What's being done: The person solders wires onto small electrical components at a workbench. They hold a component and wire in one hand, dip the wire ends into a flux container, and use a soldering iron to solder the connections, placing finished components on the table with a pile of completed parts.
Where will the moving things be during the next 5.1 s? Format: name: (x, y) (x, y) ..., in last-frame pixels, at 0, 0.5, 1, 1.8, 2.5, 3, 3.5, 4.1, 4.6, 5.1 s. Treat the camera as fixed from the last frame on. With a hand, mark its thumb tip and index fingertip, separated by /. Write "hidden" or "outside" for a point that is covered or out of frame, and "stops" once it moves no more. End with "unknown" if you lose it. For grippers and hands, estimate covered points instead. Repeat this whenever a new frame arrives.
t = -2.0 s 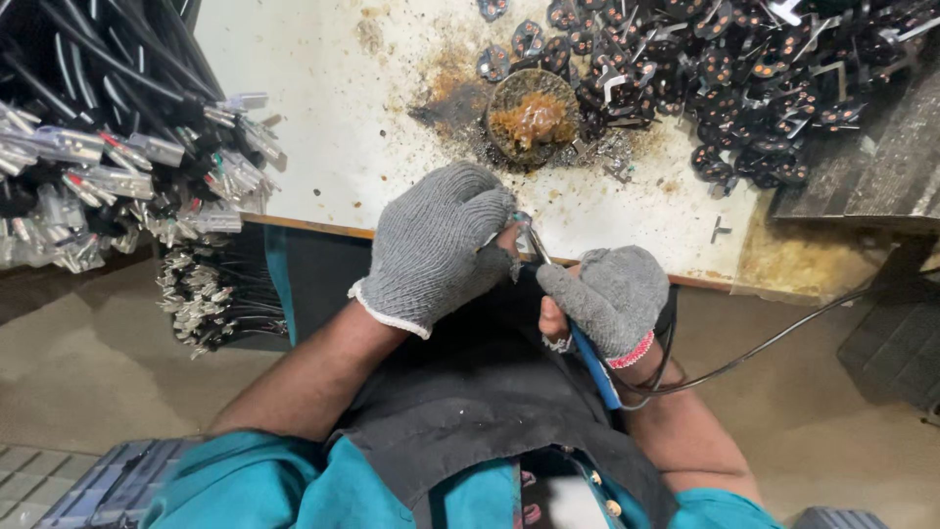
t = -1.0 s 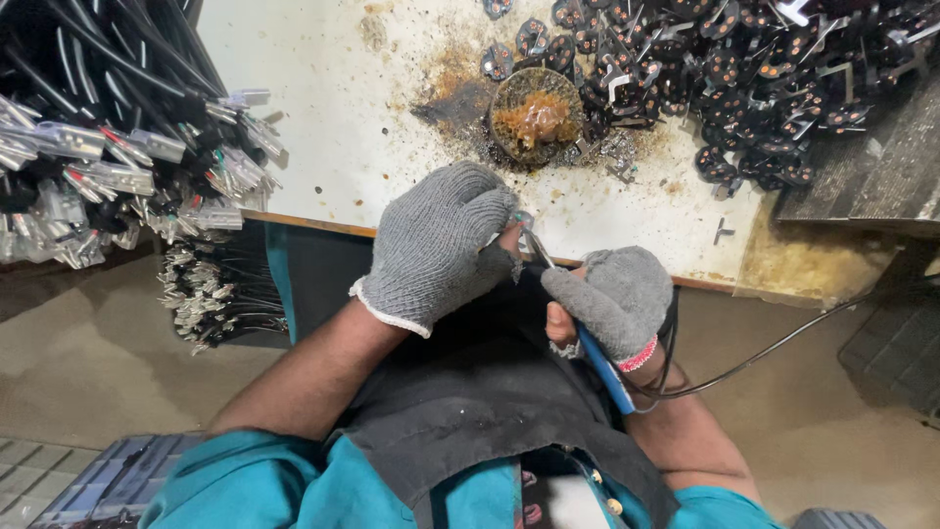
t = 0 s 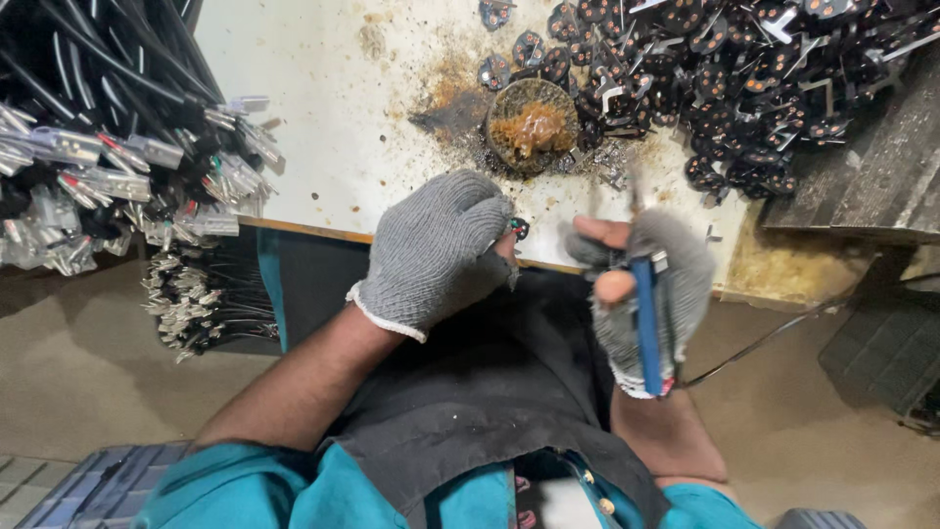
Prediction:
blue-handled soldering iron: (643, 285) (674, 211) (594, 276) (554, 310) (599, 271) (654, 279) (617, 286) (602, 263) (682, 346) (644, 365)
black cable with colored wires: (507, 229) (505, 234) (507, 238) (498, 243) (492, 247) (488, 262) hidden hidden hidden hidden
small round black component: (520, 228) (516, 232) (524, 233) (516, 247) (530, 240) (567, 249) hidden hidden hidden hidden
small round black component: hidden (586, 165) hidden hidden (545, 215) stops
left hand: (509, 232)/(499, 223) (505, 237)/(497, 226) (510, 240)/(500, 227) (505, 246)/(496, 237) (512, 254)/(496, 237) (460, 280)/(453, 231) unknown
right hand: (586, 273)/(626, 220) (593, 170)/(649, 157) (553, 240)/(559, 233) (530, 264)/(540, 259) (553, 245)/(543, 212) (561, 271)/(595, 234) (591, 256)/(588, 231) (551, 240)/(562, 220) (575, 313)/(576, 296) (552, 332)/(559, 325)

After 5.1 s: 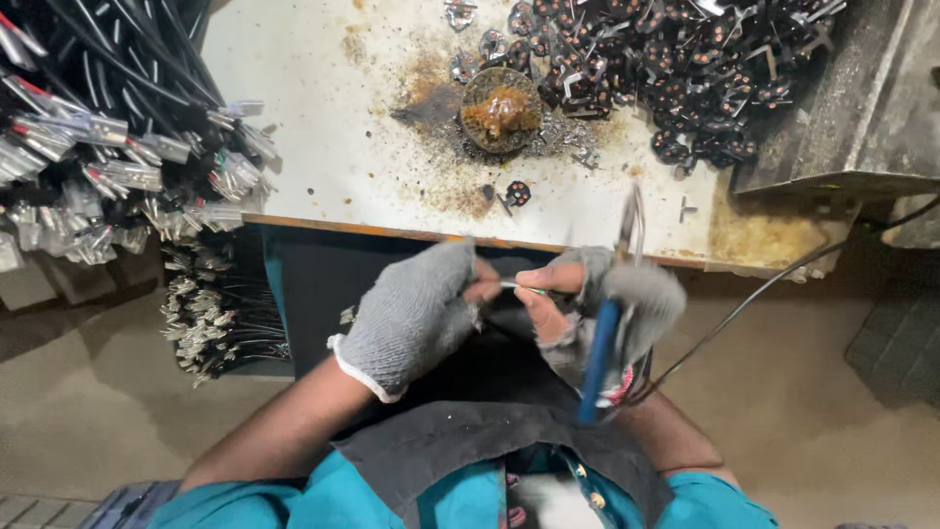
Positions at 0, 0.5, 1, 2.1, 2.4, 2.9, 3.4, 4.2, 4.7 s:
blue-handled soldering iron: (611, 306) (610, 290) (612, 285) (557, 205) (548, 221) (572, 264) (568, 277) stops
small round black component: (517, 193) (517, 193) (517, 193) (514, 188) (496, 208) stops
black cable with colored wires: (485, 287) (487, 283) (490, 276) (424, 118) (429, 143) (469, 213) stops
left hand: (487, 292)/(483, 275) (493, 300)/(495, 281) (501, 290)/(494, 270) (462, 124)/(438, 116) (462, 155)/(443, 148) (481, 225)/(478, 208) (484, 219)/(482, 200) stops
right hand: (526, 285)/(530, 276) (522, 291)/(530, 279) (526, 278)/(528, 267) (520, 193)/(511, 170) (489, 216)/(511, 187) (536, 276)/(555, 227) (536, 261)/(536, 243) (533, 259)/(536, 248) (529, 259)/(529, 240)

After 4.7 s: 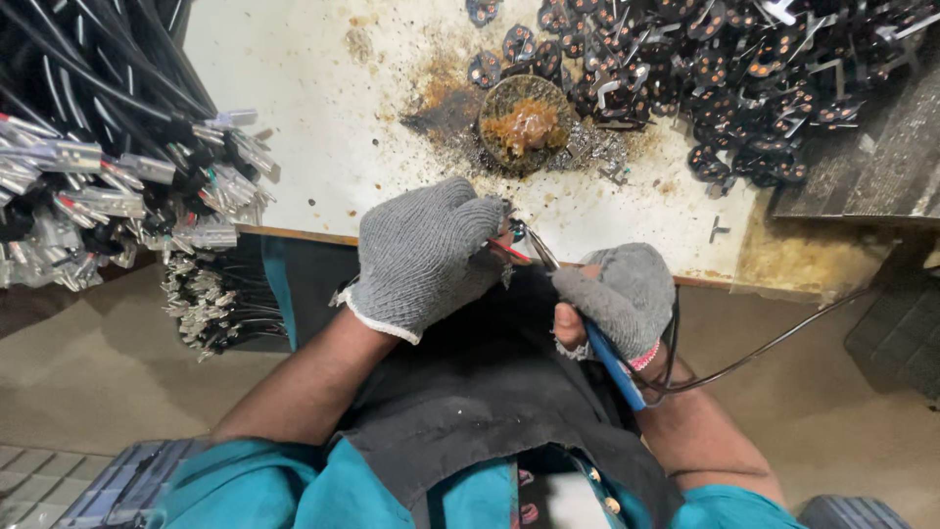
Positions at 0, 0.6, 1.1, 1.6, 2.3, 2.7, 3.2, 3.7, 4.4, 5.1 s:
blue-handled soldering iron: (586, 322) (574, 323) (582, 329) (584, 327) (617, 264) (622, 255) (620, 281) (617, 281) (616, 277) (661, 257)
small round black component: (515, 229) (515, 229) (515, 229) (515, 229) (514, 232) (516, 230) (516, 233) (525, 252) (520, 215) (445, 102)
black cable with colored wires: (489, 244) (489, 245) (492, 247) (492, 248) (492, 251) (491, 246) (494, 251) (483, 268) (485, 266) (433, 168)
left hand: (500, 250)/(494, 234) (499, 254)/(493, 236) (506, 253)/(496, 239) (506, 259)/(498, 236) (502, 258)/(497, 236) (496, 258)/(492, 237) (503, 258)/(493, 238) (507, 290)/(500, 254) (508, 279)/(497, 272) (479, 185)/(458, 185)
right hand: (549, 298)/(551, 280) (551, 291)/(559, 283) (549, 308)/(548, 291) (554, 302)/(556, 287) (556, 242)/(597, 209) (550, 231)/(613, 196) (534, 261)/(547, 249) (529, 276)/(548, 272) (527, 265)/(532, 262) (575, 225)/(585, 228)

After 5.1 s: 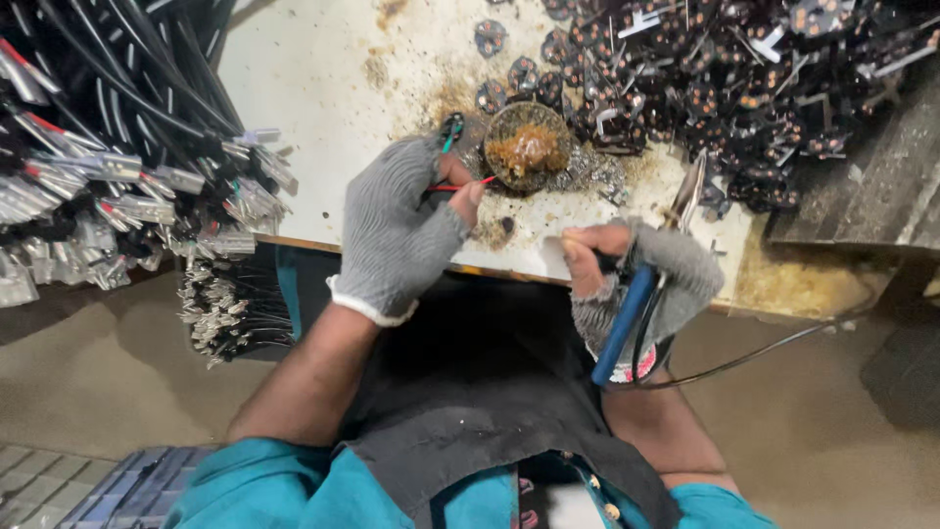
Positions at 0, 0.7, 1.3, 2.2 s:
blue-handled soldering iron: (649, 273) (626, 276) (623, 315) (571, 283)
small round black component: (452, 125) (466, 114) (536, 282) (518, 246)
black cable with colored wires: (438, 185) (450, 170) (476, 312) (498, 256)
left hand: (480, 201)/(461, 201) (493, 176)/(469, 174) (509, 345)/(493, 330) (502, 265)/(491, 251)
right hand: (569, 241)/(578, 244) (557, 239)/(573, 241) (529, 291)/(557, 263) (517, 266)/(529, 238)

